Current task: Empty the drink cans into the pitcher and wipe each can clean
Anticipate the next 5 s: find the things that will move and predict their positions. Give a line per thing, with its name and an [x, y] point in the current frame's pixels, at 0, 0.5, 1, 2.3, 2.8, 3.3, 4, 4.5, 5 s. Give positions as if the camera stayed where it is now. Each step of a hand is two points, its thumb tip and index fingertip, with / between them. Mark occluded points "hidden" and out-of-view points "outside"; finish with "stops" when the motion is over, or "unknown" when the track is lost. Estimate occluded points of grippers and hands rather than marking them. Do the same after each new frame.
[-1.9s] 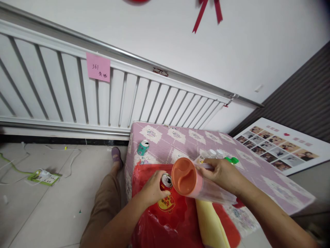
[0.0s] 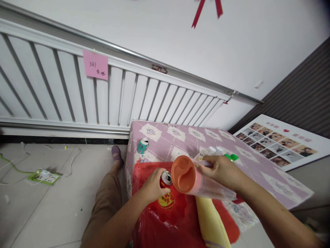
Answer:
clear pitcher with orange lid: [201, 182] [201, 181] [201, 182] hidden [193, 158] [190, 158] [186, 157] stops
folded yellow cloth: [211, 223] [211, 223] [211, 223] [211, 223] [211, 223] [211, 223] [215, 221] [231, 220] [214, 214]

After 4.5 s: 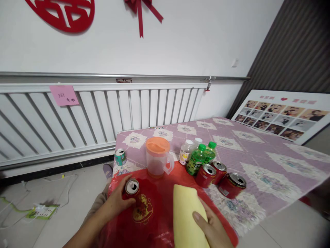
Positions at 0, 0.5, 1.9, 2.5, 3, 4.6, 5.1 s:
red drink can: [131, 189] [131, 193] hidden [137, 199] stops
folded yellow cloth: [189, 218] [175, 215] [161, 217] stops
right hand: [192, 206]/[191, 193] [177, 198]/[174, 186] [161, 202]/[162, 186] [160, 201]/[162, 186] [160, 204]/[160, 187] [159, 205]/[159, 188] [160, 202]/[160, 185]

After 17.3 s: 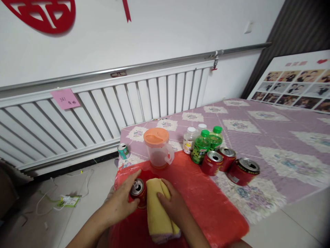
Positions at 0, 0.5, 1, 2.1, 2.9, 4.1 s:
left hand: [134, 198]/[139, 171] [134, 195]/[141, 173] [138, 195]/[138, 169] [136, 192]/[139, 171] [137, 192]/[139, 170] [133, 198]/[141, 172]

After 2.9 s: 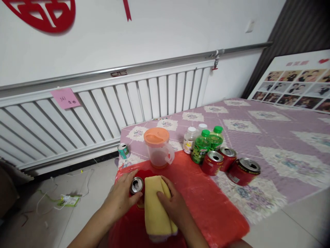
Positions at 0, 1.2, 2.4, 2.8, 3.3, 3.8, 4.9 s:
red drink can: [137, 187] [138, 189] [136, 189] [137, 189] [138, 189] [138, 189] [167, 185]
folded yellow cloth: [158, 207] [161, 210] [159, 207] [160, 205] [176, 202] [186, 206] [188, 215]
left hand: [137, 191]/[139, 169] [133, 198]/[141, 171] [137, 195]/[137, 169] [138, 198]/[136, 170] [139, 198]/[138, 170] [139, 198]/[138, 171] [168, 193]/[163, 161]
right hand: [160, 191]/[160, 175] [160, 192]/[160, 179] [160, 191]/[161, 177] [162, 188]/[162, 175] [176, 184]/[175, 174] [184, 189]/[186, 177] [181, 204]/[184, 178]

